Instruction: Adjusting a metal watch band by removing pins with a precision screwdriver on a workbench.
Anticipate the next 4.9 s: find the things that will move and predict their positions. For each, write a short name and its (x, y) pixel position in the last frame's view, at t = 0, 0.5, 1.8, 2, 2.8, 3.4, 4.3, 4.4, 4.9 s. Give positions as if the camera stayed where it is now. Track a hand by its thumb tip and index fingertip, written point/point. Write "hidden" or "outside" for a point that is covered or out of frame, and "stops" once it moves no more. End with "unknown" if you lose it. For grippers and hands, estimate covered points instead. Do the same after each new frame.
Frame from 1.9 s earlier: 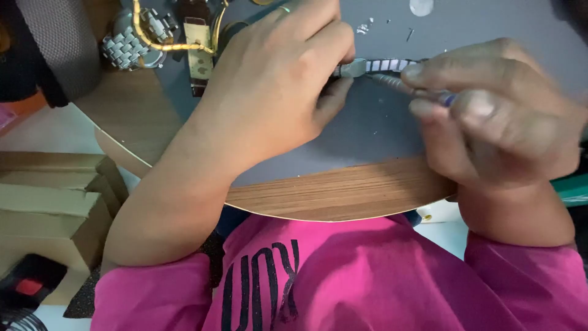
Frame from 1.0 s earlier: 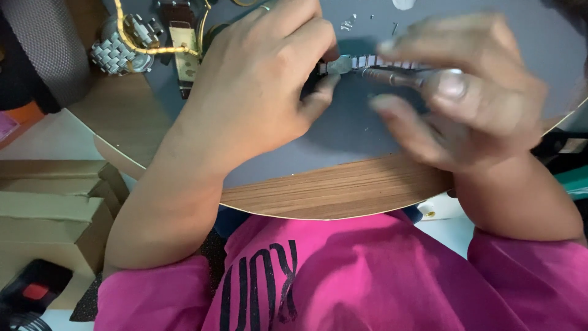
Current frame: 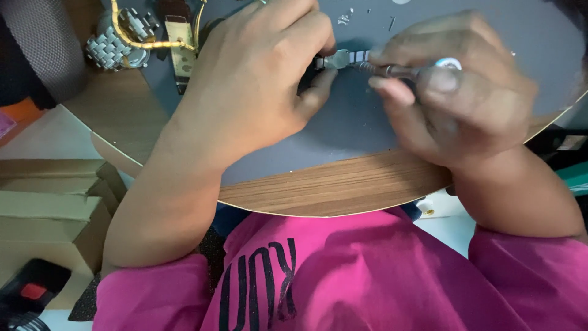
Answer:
metal link wristwatch: (356, 56) (352, 57) (355, 56) (357, 58) (336, 60) stops
silver precision screwdriver: (401, 72) (392, 71) (408, 78) (436, 69) (379, 75) (358, 96) (361, 88) (361, 88) (342, 101)
left hand: (322, 69)/(312, 56) (322, 71)/(314, 55) (325, 73)/(315, 57) (325, 72)/(318, 53) (309, 73)/(300, 61) (309, 70)/(297, 66) (300, 69)/(294, 67) (301, 68)/(293, 69) (298, 70)/(296, 64)
right hand: (382, 80)/(432, 79) (361, 77)/(418, 79) (383, 78)/(441, 94) (395, 66)/(524, 62) (359, 84)/(425, 79) (344, 95)/(381, 119) (344, 92)/(385, 99) (346, 93)/(388, 98) (329, 99)/(353, 125)

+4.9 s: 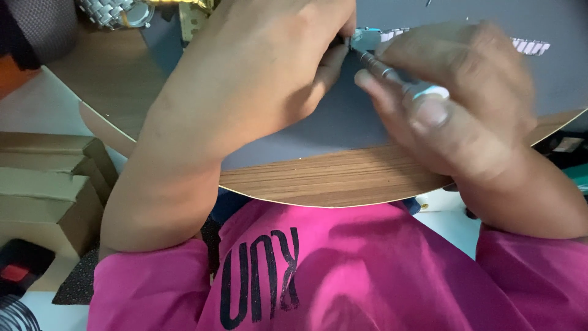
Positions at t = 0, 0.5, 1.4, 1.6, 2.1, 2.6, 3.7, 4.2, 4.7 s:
metal link wristwatch: (375, 38) (366, 48) (356, 61) (354, 61) (538, 92) (535, 79) (538, 73) (542, 74) (573, 85)
silver precision screwdriver: (393, 77) (388, 105) (379, 114) (371, 124) (380, 122) (386, 115) (404, 107) (405, 109) (419, 129)
left hand: (328, 43)/(328, 34) (325, 70)/(333, 55) (317, 76)/(320, 68) (331, 71)/(314, 66) (362, 46)/(348, 37) (347, 27)/(348, 14) (340, 27)/(345, 16) (341, 29)/(344, 17) (348, 42)/(353, 35)
right hand: (367, 77)/(425, 105) (361, 110)/(413, 140) (358, 106)/(405, 140) (358, 119)/(392, 156) (364, 106)/(390, 153) (364, 108)/(412, 142) (384, 100)/(428, 132) (375, 108)/(432, 128) (402, 128)/(429, 159)

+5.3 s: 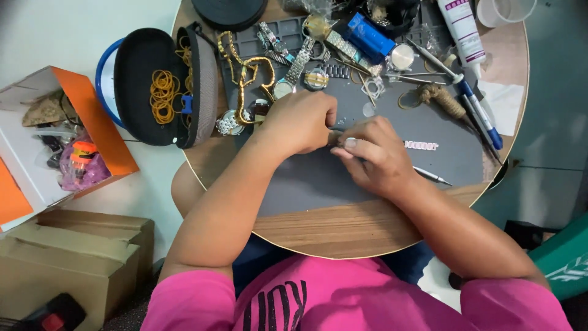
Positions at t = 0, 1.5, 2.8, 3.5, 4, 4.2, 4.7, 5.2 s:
metal link wristwatch: (420, 145) (420, 148) (413, 145) (414, 144) (414, 144) (413, 144) (361, 139) (413, 144)
left hand: (321, 131)/(327, 129) (324, 135)/(328, 129) (326, 138)/(324, 128) (327, 137)/(325, 129) (318, 136)/(325, 129) (325, 139)/(326, 128) (337, 137)/(324, 129) (327, 140)/(325, 128)

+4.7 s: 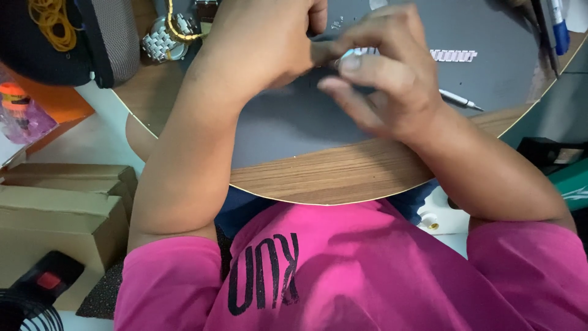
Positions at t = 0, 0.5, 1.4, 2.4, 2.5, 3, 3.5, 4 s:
metal link wristwatch: (369, 52) (452, 55) (472, 55) (373, 48) (373, 48) (374, 46) (373, 46) (379, 43)
silver precision screwdriver: (342, 60) (341, 67) (382, 51) outside outside outside (405, 5) (394, 24)
left hand: (332, 52)/(312, 40) (317, 58)/(313, 37) (351, 54)/(315, 35) (345, 60)/(341, 47) (345, 62)/(344, 46) (348, 61)/(350, 40) (345, 50)/(345, 40) (346, 58)/(353, 37)
right hand: (324, 80)/(348, 65) (343, 72)/(343, 79) (371, 66)/(395, 53) (416, 15)/outside (412, 16)/outside (413, 14)/(429, 2) (406, 14)/(415, 3) (403, 12)/(409, 1)

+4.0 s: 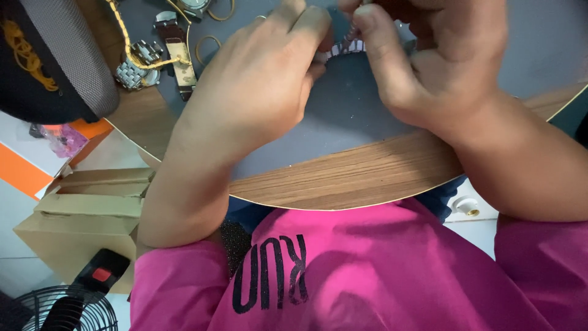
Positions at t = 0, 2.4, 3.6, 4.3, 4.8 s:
silver precision screwdriver: (355, 28) (392, 24) (365, 84) (351, 80) (351, 78)
left hand: (313, 68)/(315, 45) (300, 87)/(289, 40) (295, 66)/(278, 55) (291, 61)/(274, 61) (291, 64)/(270, 63)
right hand: (364, 11)/outside outside/(411, 37) (385, 99)/(375, 82) (366, 93)/(363, 76) (374, 91)/(364, 80)

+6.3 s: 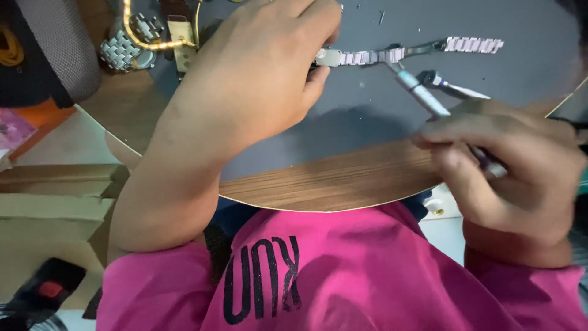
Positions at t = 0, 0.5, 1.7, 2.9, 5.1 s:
metal link wristwatch: (372, 57) (352, 42) (350, 41) (355, 39) (347, 38)
silver precision screwdriver: (436, 109) (419, 54) (391, 62) (390, 64) (380, 58)
left hand: (323, 67)/(317, 45) (314, 44)/(306, 31) (314, 44)/(302, 25) (315, 45)/(304, 22) (301, 32)/(309, 8)
right hand: (439, 132)/(424, 133) (427, 64)/(416, 41) (386, 62)/(377, 49) (377, 71)/(379, 47) (356, 60)/(376, 44)

